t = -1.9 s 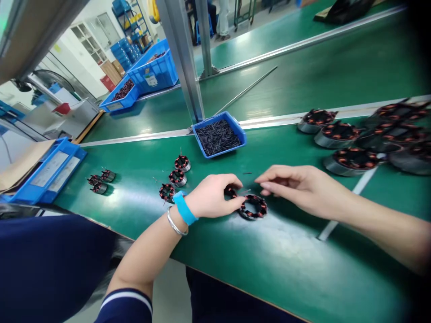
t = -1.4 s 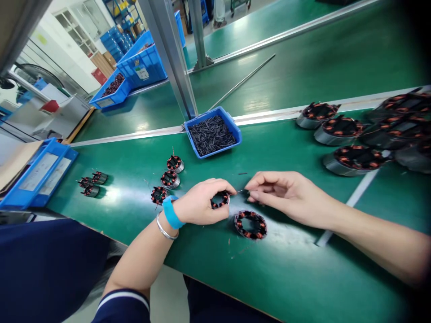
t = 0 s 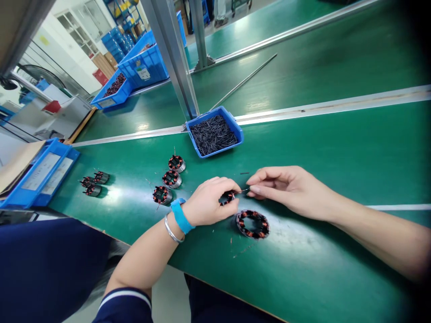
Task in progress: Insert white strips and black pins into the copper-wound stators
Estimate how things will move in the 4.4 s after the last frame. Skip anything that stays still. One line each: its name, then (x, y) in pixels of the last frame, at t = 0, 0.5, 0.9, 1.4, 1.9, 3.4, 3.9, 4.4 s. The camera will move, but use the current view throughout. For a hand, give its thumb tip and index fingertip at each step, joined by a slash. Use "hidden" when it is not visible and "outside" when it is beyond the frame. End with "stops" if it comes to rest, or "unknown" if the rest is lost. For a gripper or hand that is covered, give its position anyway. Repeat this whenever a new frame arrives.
copper-wound stator: (253, 224) (253, 224) (253, 224) (253, 224) (253, 224) hidden hidden (268, 216)
right hand: (249, 192)/(248, 189) (243, 195)/(242, 191) (249, 193)/(244, 198) (251, 192)/(247, 198) (251, 191)/(247, 198) (234, 189)/(233, 191) (231, 191)/(234, 182) (241, 215)/(231, 185)

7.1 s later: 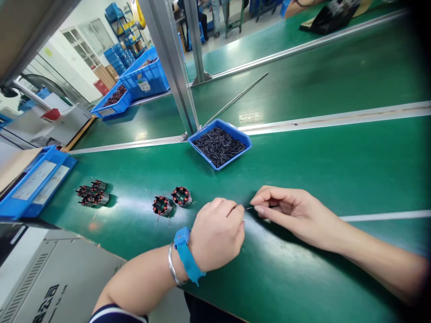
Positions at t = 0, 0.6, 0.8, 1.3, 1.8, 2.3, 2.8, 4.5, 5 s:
copper-wound stator: hidden hidden hidden (234, 221) (235, 214) (231, 214) (226, 217) hidden hidden
long white strip: (380, 216) (380, 216) (380, 216) (380, 216) (380, 216) (380, 216) (380, 216) (428, 220) (312, 184)
left hand: (244, 221)/(246, 211) (242, 222)/(246, 214) (244, 222)/(248, 215) (245, 214)/(249, 219) (242, 210)/(246, 214) (237, 209)/(242, 215) (233, 234)/(223, 212) (391, 305)/(344, 214) (283, 241)/(259, 191)
right hand: (252, 209)/(253, 210) (251, 210)/(251, 209) (248, 211)/(247, 213) (256, 213)/(246, 217) (250, 205)/(250, 216) (238, 229)/(232, 198) (240, 212)/(236, 214) unknown

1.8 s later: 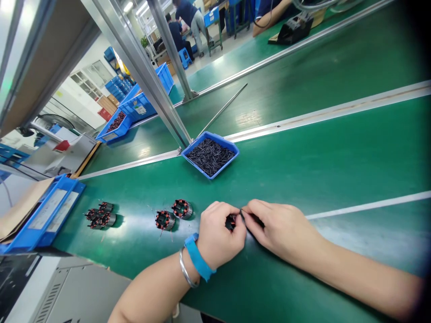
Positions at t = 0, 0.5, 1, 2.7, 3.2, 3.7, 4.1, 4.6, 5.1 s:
copper-wound stator: (182, 209) (182, 209) (182, 209) (182, 209) (182, 209) (209, 218) (251, 228) (253, 231) (254, 235)
long white strip: (367, 206) (367, 206) (367, 206) (415, 209) (299, 184) (291, 184) stops
left hand: (238, 216)/(242, 220) (233, 216)/(239, 221) (234, 242)/(221, 220) (399, 302)/(333, 209) (281, 244)/(251, 196) (219, 234)/(207, 210) (197, 166)/(195, 162) (263, 259)/(274, 229) (263, 243)/(255, 229)
right hand: (245, 211)/(248, 222) (237, 237)/(229, 206) (234, 219)/(233, 221) unknown

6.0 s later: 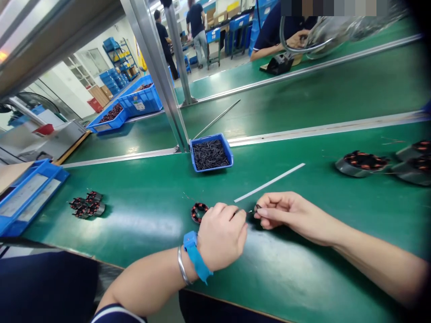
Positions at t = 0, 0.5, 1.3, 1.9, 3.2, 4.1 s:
right hand: (256, 215)/(260, 215) (253, 205)/(261, 212) (255, 209)/(261, 214) (256, 207)/(260, 213) (252, 203)/(241, 201) (255, 206)/(254, 217)

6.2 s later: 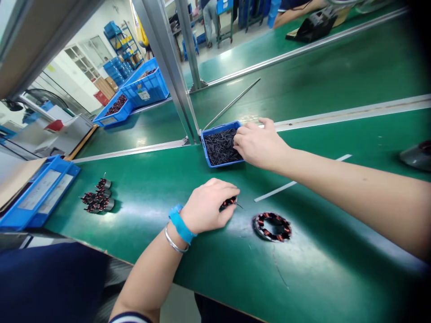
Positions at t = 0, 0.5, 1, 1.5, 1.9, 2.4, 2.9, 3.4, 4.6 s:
copper-wound stator: (228, 202) (233, 199) (233, 200) (234, 200) (231, 201) (230, 203) (237, 196) (236, 198) (238, 201)
left hand: (234, 205)/(243, 194) (238, 193)/(240, 201) (242, 191)/(244, 199) (242, 193)/(244, 199) (240, 195)/(242, 200) (242, 201)/(242, 199) (252, 197)/(250, 189) (258, 213)/(235, 187) (246, 208)/(248, 193)
right hand: (236, 144)/(238, 149) (246, 172)/(252, 176) (246, 180)/(251, 182) (243, 185)/(248, 187) (247, 192)/(240, 192) (248, 191)/(242, 197) (250, 185)/(247, 191) (247, 185)/(240, 186) (252, 191)/(247, 193)

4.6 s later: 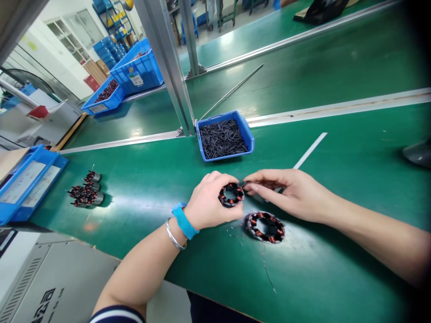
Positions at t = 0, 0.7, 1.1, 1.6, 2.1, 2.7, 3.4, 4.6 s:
left hand: (239, 204)/(242, 188) (240, 204)/(242, 186) (240, 204)/(244, 186) (241, 204)/(243, 185) (241, 205)/(244, 185) (242, 206)/(245, 187) (243, 207)/(245, 187) (247, 209)/(233, 174)
right hand: (247, 187)/(241, 188) (251, 183)/(248, 189) (250, 185)/(248, 189) (253, 185)/(249, 189) (252, 184)/(246, 188) (253, 186)/(247, 192) (256, 184)/(255, 190) (241, 183)/(235, 189)

